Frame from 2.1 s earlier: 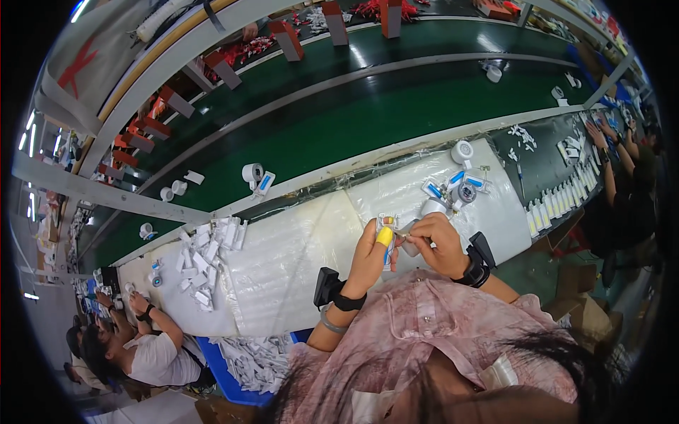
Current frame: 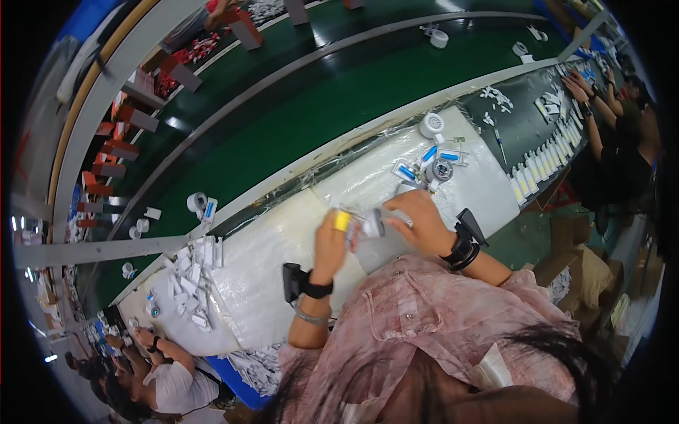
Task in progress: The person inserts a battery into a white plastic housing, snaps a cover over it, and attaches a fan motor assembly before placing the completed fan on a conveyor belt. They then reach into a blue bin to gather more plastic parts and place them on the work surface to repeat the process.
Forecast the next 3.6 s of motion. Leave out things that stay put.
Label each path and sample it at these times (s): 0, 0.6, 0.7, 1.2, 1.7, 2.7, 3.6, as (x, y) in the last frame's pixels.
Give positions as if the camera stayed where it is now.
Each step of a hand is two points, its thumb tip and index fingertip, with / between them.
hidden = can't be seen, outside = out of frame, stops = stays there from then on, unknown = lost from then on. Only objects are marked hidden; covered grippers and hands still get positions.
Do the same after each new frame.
white mini fan assembly with blue battery: (361, 223) (270, 149) stops
white mini fan assembly with blue battery: (406, 182) (411, 184) (412, 188) (399, 223) (383, 229) (387, 254) (385, 243)
left hand: (340, 215)/(350, 216) (403, 206)/(405, 179) (408, 211)/(408, 185) (400, 251)/(383, 232) (383, 248)/(371, 208) (400, 260)/(389, 230) (380, 252)/(382, 228)
right hand: (394, 219)/(391, 210) (445, 181)/(442, 174) (444, 186)/(443, 180) (409, 210)/(400, 216) (397, 227)/(385, 229) (402, 257)/(397, 248) (402, 244)/(402, 239)

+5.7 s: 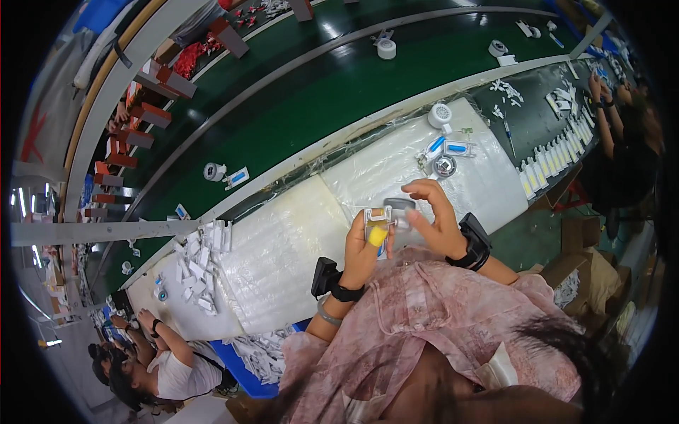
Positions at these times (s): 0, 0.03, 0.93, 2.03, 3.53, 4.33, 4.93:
white mini fan assembly with blue battery: (388, 217) (387, 216) (374, 210) (215, 158) stops
white mini fan assembly with blue battery: (442, 162) (442, 162) (442, 162) (418, 224) (383, 221) (382, 220) (376, 219)
left hand: (375, 223)/(384, 215) (377, 224)/(384, 216) (356, 212)/(358, 209) (402, 223)/(397, 194) (383, 240)/(382, 211) (384, 231)/(385, 212) (375, 226)/(382, 213)
right hand: (408, 213)/(407, 190) (410, 209)/(408, 185) (403, 209)/(400, 192) (415, 207)/(415, 212) (394, 230)/(393, 222) (395, 228)/(394, 221) (390, 227)/(389, 221)

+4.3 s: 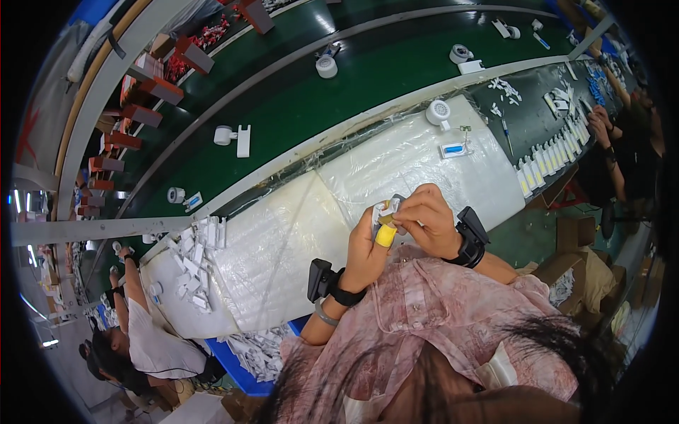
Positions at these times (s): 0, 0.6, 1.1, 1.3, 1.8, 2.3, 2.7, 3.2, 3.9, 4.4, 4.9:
white mini fan assembly with blue battery: (387, 214) (380, 212) (323, 169) (271, 149) (245, 127) stops
white mini fan assembly with blue battery: (443, 125) (443, 125) (443, 125) (443, 125) (438, 138) (385, 201) (400, 216) (442, 228) (439, 183) (449, 182) (449, 186)
left hand: (388, 226)/(388, 206) (378, 220)/(386, 207) (295, 170)/(317, 176) (248, 158)/(264, 154) (385, 204)/(382, 192) (396, 219)/(385, 198) (390, 221)/(390, 206) (439, 233)/(435, 208) (433, 174)/(432, 165) (445, 194)/(444, 169) (447, 205)/(447, 177)
right hand: (399, 222)/(398, 216) (393, 222)/(393, 215) (434, 177)/(436, 164) (469, 152)/(469, 139) (444, 161)/(442, 145) (409, 195)/(401, 188) (415, 211)/(411, 206) (452, 239)/(444, 244) (465, 178)/(465, 168) (464, 185)/(467, 178) (460, 196)/(465, 189)

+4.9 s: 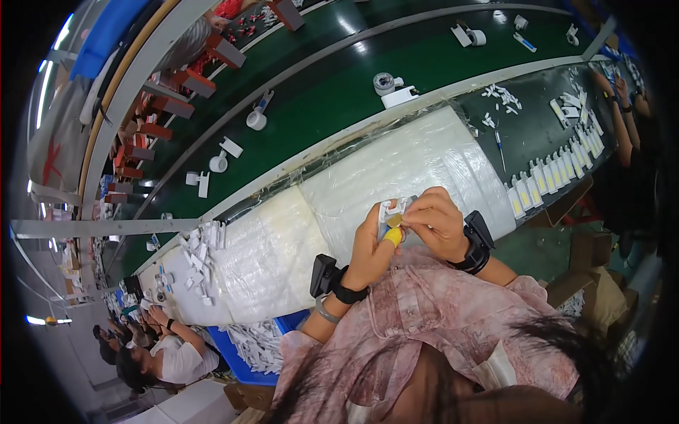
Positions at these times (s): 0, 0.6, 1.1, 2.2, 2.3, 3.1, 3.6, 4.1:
white mini fan assembly with blue battery: (393, 214) (396, 217) (394, 214) (263, 160) (251, 145) (223, 180) stops
white mini fan assembly with blue battery: (258, 116) (258, 116) (258, 116) (258, 116) (258, 116) (223, 128) (347, 200) (376, 235)
left hand: (392, 232)/(397, 203) (402, 231)/(396, 204) (394, 224)/(394, 205) (269, 165)/(264, 164) (261, 150)/(259, 150) (232, 138)/(227, 130) (374, 228)/(365, 199) (377, 222)/(372, 182)
right hand: (407, 224)/(408, 219) (409, 223)/(410, 217) (404, 222)/(405, 215) (374, 201)/(373, 198) (375, 201)/(374, 198) (368, 195)/(367, 189) (374, 180)/(365, 191) (387, 224)/(389, 234)

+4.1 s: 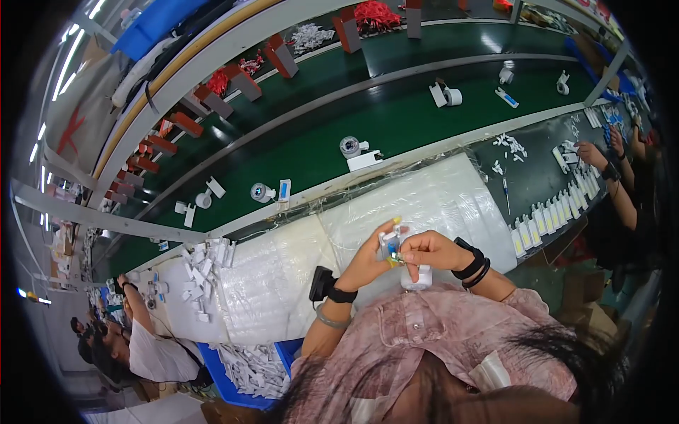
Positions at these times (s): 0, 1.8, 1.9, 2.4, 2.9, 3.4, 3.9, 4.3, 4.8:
white mini fan assembly with blue battery: (405, 263) (418, 239) (418, 239) (417, 239) (404, 224) (335, 132) stops
white mini fan assembly with blue battery: (356, 153) (356, 153) (356, 153) (356, 153) (356, 153) (356, 153) (301, 149) (383, 189) (414, 232)
left hand: (393, 255)/(393, 218) (409, 258)/(413, 235) (409, 258)/(412, 236) (411, 252)/(410, 233) (391, 221)/(400, 220) (339, 163)/(329, 159) (320, 184)/(315, 172) (360, 202)/(371, 199) (395, 237)/(404, 224)
right hand: (405, 256)/(406, 266) (421, 252)/(422, 245) (421, 251)/(423, 244) (422, 250)/(422, 244) (415, 235)/(416, 227) (419, 233)/(417, 226) (413, 231)/(410, 226) (405, 229)/(401, 215) (425, 261)/(414, 261)

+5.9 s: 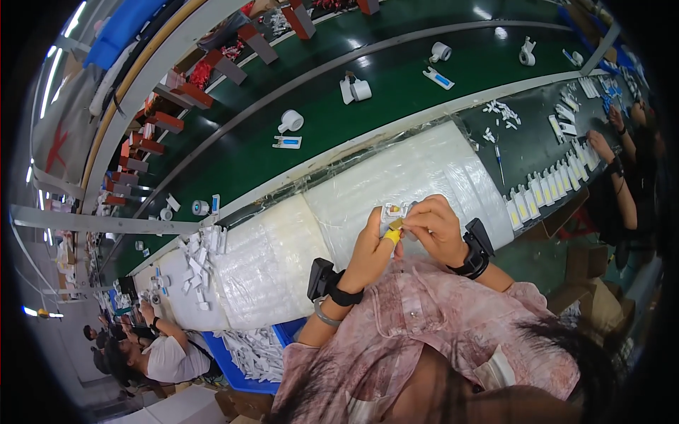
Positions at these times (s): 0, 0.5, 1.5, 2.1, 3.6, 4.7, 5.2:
white mini fan assembly with blue battery: (395, 217) (400, 209) (402, 207) (394, 205) (274, 150) (258, 142) (258, 142)
white mini fan assembly with blue battery: (355, 89) (355, 89) (355, 89) (355, 89) (355, 89) (340, 109) (408, 109)
left hand: (391, 233)/(399, 215) (396, 232)/(397, 215) (396, 226)/(397, 205) (396, 225)/(399, 211) (287, 156)/(275, 155) (399, 228)/(389, 196) (394, 234)/(400, 201)
right hand: (408, 228)/(408, 222) (409, 225)/(409, 219) (408, 225)/(408, 218) (406, 226)/(407, 220) (390, 214)/(388, 206) (399, 177)/(388, 186) (407, 235)/(408, 243)

